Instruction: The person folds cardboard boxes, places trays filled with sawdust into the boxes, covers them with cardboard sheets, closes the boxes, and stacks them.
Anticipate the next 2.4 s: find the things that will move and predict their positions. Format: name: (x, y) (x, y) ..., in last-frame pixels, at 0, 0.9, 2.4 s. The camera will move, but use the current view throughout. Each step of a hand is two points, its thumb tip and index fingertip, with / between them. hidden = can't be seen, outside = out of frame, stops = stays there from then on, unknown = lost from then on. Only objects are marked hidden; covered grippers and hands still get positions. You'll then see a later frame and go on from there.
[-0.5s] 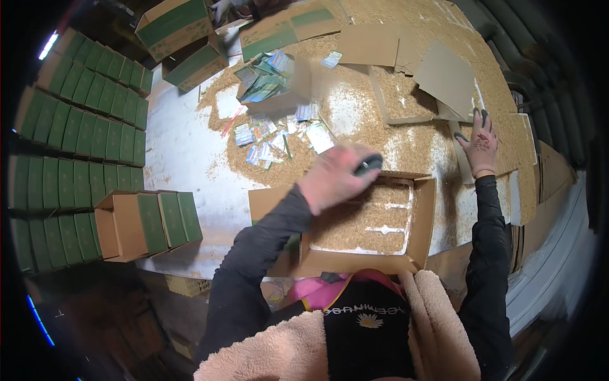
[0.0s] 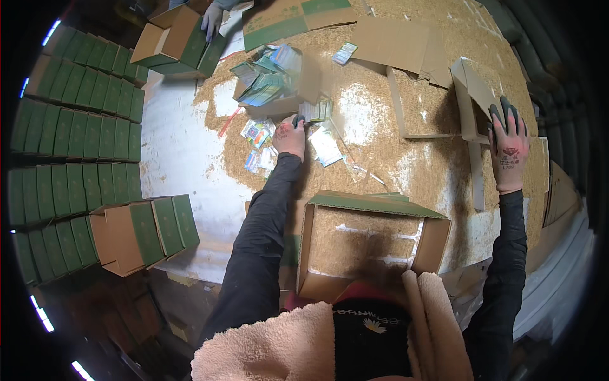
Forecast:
flat brown cardboard sheet: (475, 97) (379, 286) hidden
open green cardboard box: (126, 238) (126, 238) (97, 204)
left hand: (302, 117)/(292, 114) (304, 307)/(292, 304) (128, 230)/(126, 224)
right hand: (493, 127)/(494, 107) (473, 265)/(482, 238) (105, 229)/(113, 211)

